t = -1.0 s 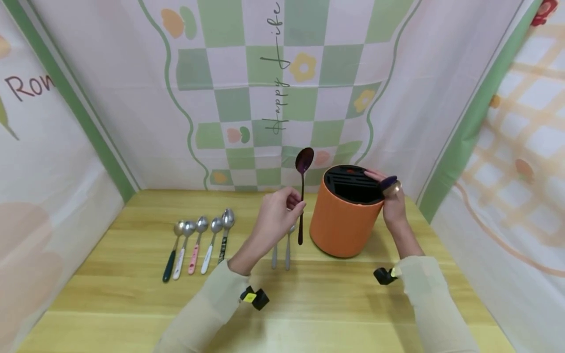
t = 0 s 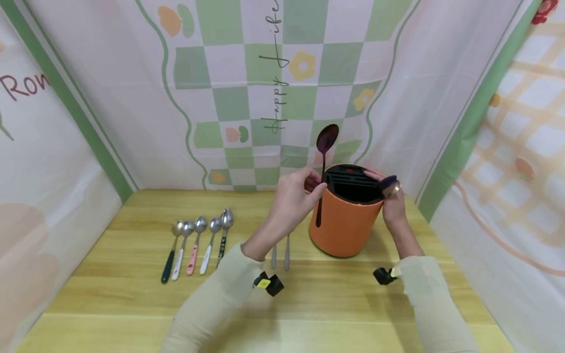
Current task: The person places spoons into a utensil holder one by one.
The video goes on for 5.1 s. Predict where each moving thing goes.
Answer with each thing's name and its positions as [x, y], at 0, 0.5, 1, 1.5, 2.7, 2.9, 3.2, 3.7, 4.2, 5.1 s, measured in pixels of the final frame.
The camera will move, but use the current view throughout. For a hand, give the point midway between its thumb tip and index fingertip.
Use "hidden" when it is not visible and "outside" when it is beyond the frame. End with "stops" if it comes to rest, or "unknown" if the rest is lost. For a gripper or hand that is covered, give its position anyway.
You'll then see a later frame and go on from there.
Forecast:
dark purple long spoon: [323, 172] [331, 161] [345, 152] [360, 146] [374, 174] [376, 176] [377, 178] [380, 181] [382, 188] [382, 188]
left hand: [336, 184] [344, 174] [358, 166] [372, 156] [384, 181] [383, 186] [382, 189] [382, 193] [366, 186] [313, 200]

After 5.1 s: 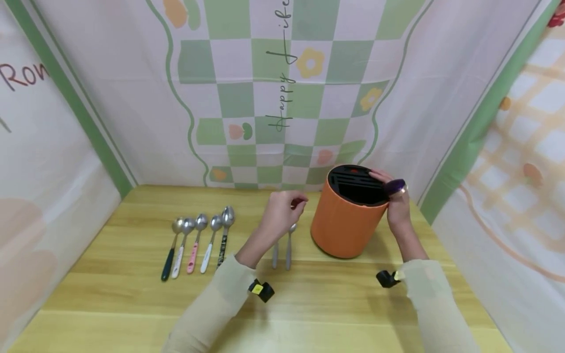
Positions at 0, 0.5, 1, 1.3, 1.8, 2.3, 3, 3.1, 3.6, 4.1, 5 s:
plain silver spoon: [275, 251] [275, 251] [275, 251] [275, 251] [275, 251] [286, 243] [285, 242] [284, 241] [284, 236] [292, 234] [323, 226]
left hand: [318, 201] [304, 217] [296, 228] [292, 236] [290, 241] [289, 245] [287, 242] [287, 242] [290, 235] [292, 230] [300, 222]

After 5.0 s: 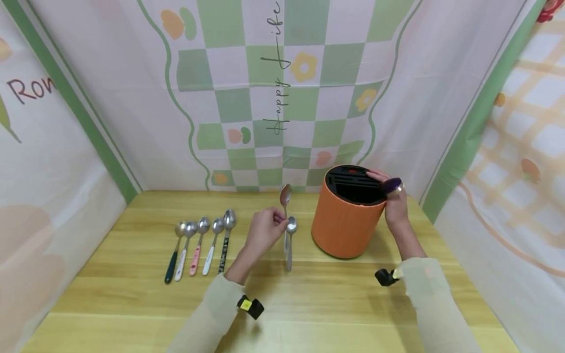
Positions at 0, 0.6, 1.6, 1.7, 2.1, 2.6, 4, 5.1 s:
plain silver spoon: [286, 218] [292, 210] [316, 189] [319, 187] [331, 177] [347, 166] [366, 181] hidden
left hand: [299, 222] [305, 215] [328, 195] [330, 193] [342, 183] [359, 172] [377, 192] [349, 190]

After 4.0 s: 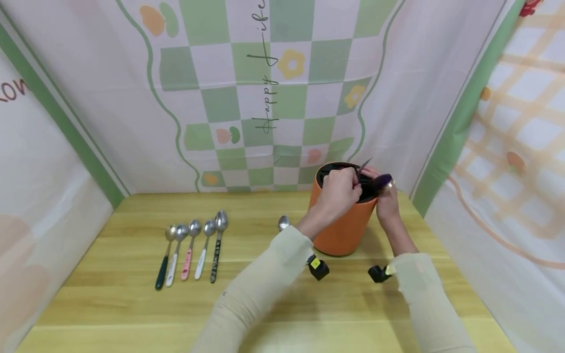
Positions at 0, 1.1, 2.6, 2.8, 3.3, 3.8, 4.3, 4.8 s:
plain silver spoon: [283, 227] [283, 227] [283, 227] [283, 227] [283, 227] [286, 243] stops
left hand: [368, 189] [340, 188] [298, 234] [295, 238] [294, 243] stops

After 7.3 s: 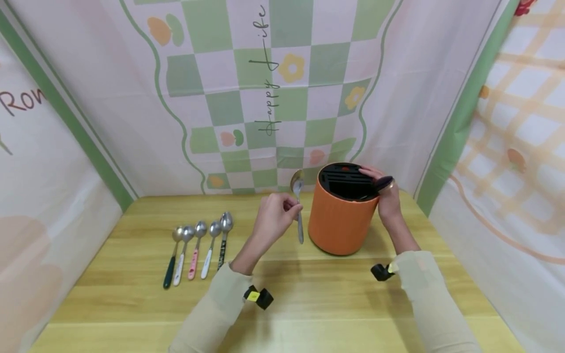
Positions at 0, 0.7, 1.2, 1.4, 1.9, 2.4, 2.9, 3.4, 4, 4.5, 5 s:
plain silver spoon: [298, 206] [316, 183] [329, 171] [334, 168] [349, 170] [357, 177] [359, 181] [361, 185] hidden hidden hidden
left hand: [313, 208] [330, 186] [342, 173] [348, 171] [365, 169] [373, 176] [374, 184] [371, 191] [361, 187] [329, 196] [300, 209]

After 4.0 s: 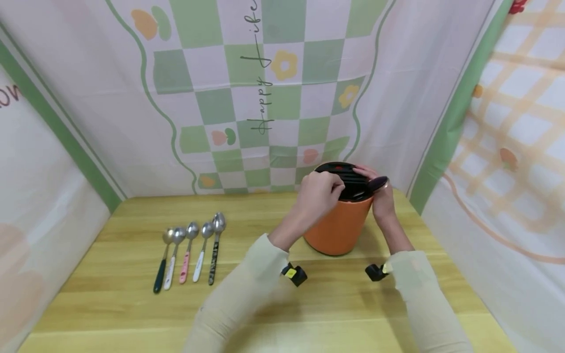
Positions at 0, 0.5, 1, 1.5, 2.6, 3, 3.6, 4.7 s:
left hand: [355, 187] [323, 196] [294, 210] [275, 220] [230, 239] [227, 246] [228, 251] [235, 251]

